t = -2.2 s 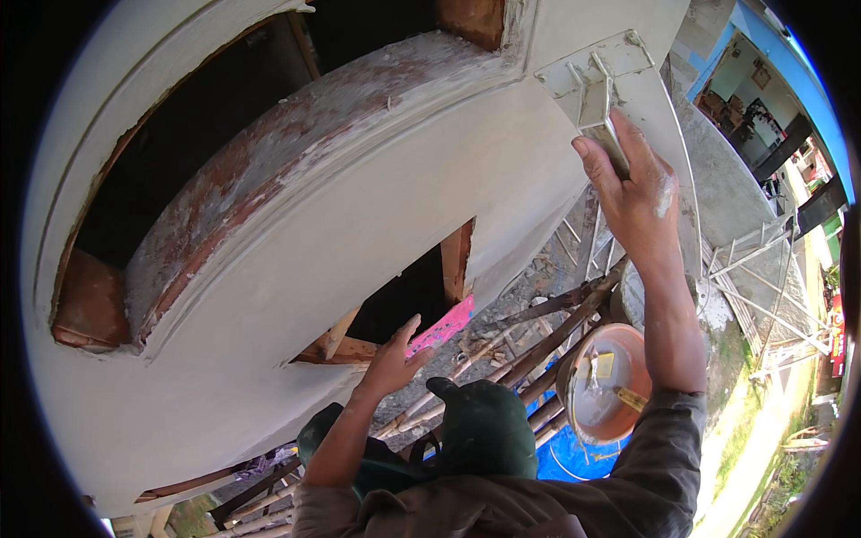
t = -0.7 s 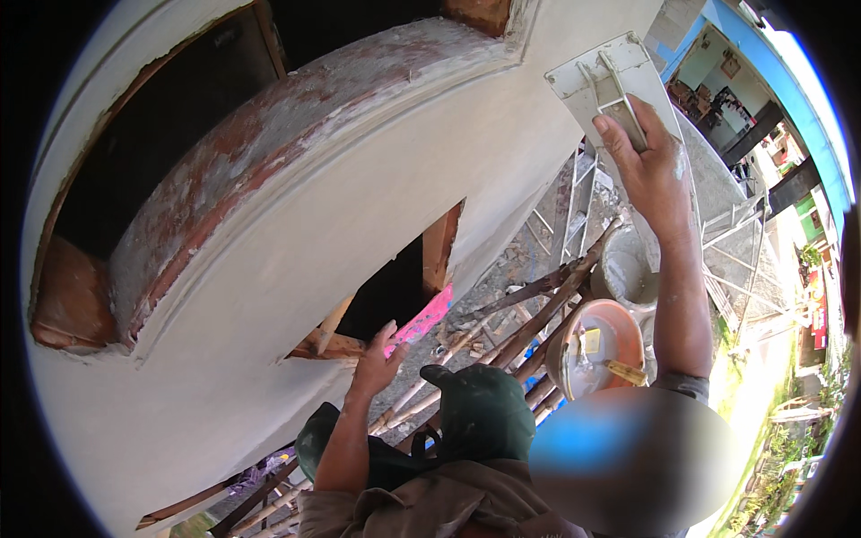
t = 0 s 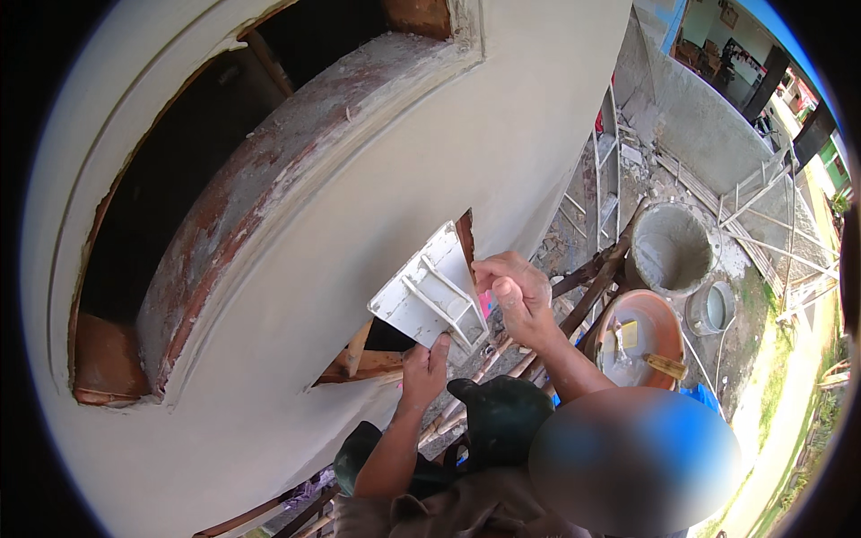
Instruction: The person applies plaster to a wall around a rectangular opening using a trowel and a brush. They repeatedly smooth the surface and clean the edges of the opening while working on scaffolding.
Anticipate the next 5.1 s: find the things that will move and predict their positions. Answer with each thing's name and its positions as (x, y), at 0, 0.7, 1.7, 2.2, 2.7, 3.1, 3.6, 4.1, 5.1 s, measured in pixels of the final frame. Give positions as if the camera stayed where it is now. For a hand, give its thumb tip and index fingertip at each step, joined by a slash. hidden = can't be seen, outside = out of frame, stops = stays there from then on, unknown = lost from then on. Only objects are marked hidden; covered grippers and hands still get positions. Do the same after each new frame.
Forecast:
white rectangular plastering float: (430, 292) (423, 348) (422, 352) (426, 344) (422, 377) (392, 389) (391, 399) (342, 464) outside
left hand: (442, 338)/(442, 330) (405, 384)/(405, 381) (408, 391)/(401, 384) (411, 388)/(403, 381) (406, 389)/(404, 373) (383, 396)/(380, 381) (404, 387)/(403, 370) (374, 436)/(370, 417) outside
right hand: (485, 279)/(479, 266) (617, 359)/(629, 348) unknown

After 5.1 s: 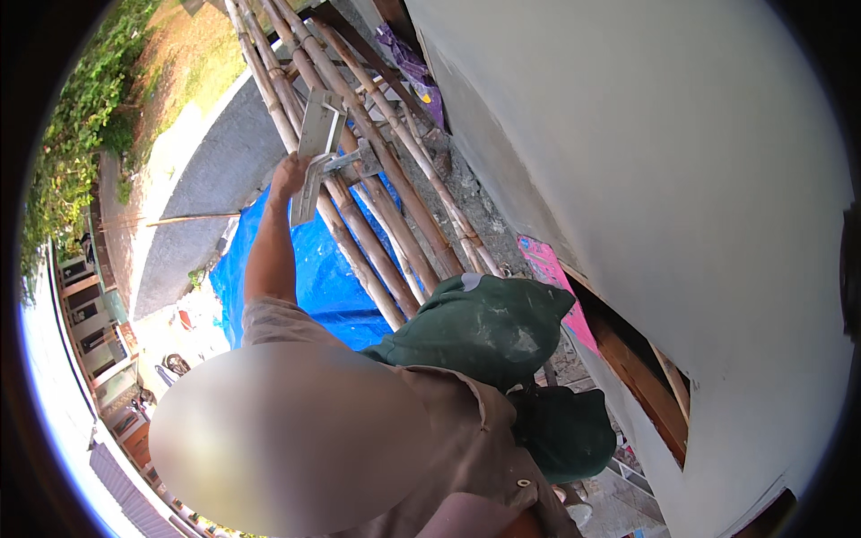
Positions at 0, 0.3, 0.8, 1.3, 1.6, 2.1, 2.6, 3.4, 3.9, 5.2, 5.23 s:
white rectangular plastering float: (318, 152) (317, 110) (325, 120) (362, 122) (362, 122) (362, 122) (362, 122) (362, 122) (362, 122) hidden hidden
pointed steel trowel with yellow wooden handle: (506, 512) (506, 512) (506, 512) (506, 512) (506, 512) (506, 512) (516, 506) (584, 449) (568, 444) (591, 401) (591, 401)
left hand: (307, 155)/(304, 152) (304, 124)/(301, 119) (310, 128)/(304, 122) (459, 172)/(462, 165) (578, 247)/(586, 243) (631, 342)/(635, 335) (618, 424)/(629, 419) (606, 391)/(614, 378) (598, 397)/(604, 382) (560, 430)/(563, 414) (559, 428)/(559, 413)
right hand: (594, 460)/(595, 462) (606, 460)/(606, 461) (608, 473)/(608, 473) (613, 515)/(625, 528) outside (502, 474)/(499, 474) (488, 495)/(492, 494) (551, 430)/(542, 432) (535, 428)/(522, 427) (559, 377)/(559, 377) (559, 377)/(557, 377)

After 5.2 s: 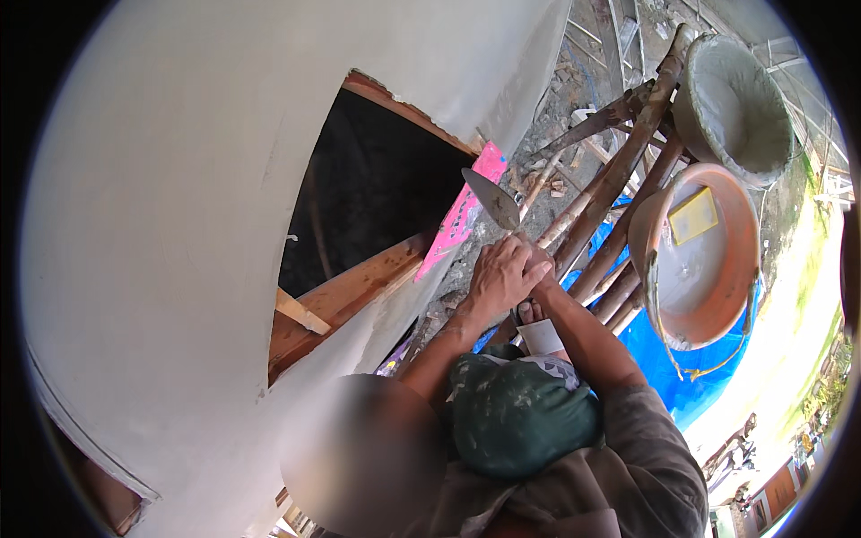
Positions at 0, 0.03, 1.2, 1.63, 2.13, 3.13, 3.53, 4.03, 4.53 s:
pointed steel trowel with yellow wooden handle: (498, 206) (498, 205) (747, 218) (735, 214) (769, 185) (525, 169) (522, 162) (517, 153) (511, 147)
left hand: (545, 261)/(524, 261) (544, 264)/(525, 266) (695, 221)/(685, 214) (689, 249)/(685, 217) (644, 249)/(635, 239) (475, 271)/(469, 272) (458, 299)/(453, 301) stops
right hand: (499, 255)/(507, 241) (500, 253)/(510, 242) (695, 243)/(698, 250) (685, 240)/(693, 244) (724, 230)/(735, 231) (524, 192)/(531, 189) (522, 184)/(529, 182) (530, 183)/(535, 179) (530, 183)/(536, 180)

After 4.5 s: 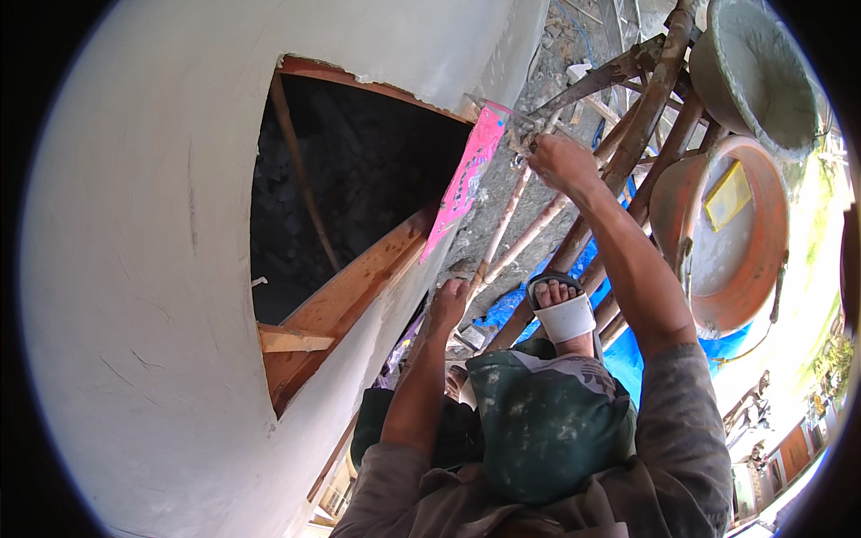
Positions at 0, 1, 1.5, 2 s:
pointed steel trowel with yellow wooden handle: (514, 122) (513, 110) (522, 156) (449, 159)
left hand: (466, 282)/(461, 284) (465, 278)/(460, 279) (468, 247)/(466, 247) (441, 331)/(436, 333)
right hand: (537, 160)/(543, 155) (545, 159)/(563, 159) (524, 186)/(534, 198) (453, 185)/(448, 208)

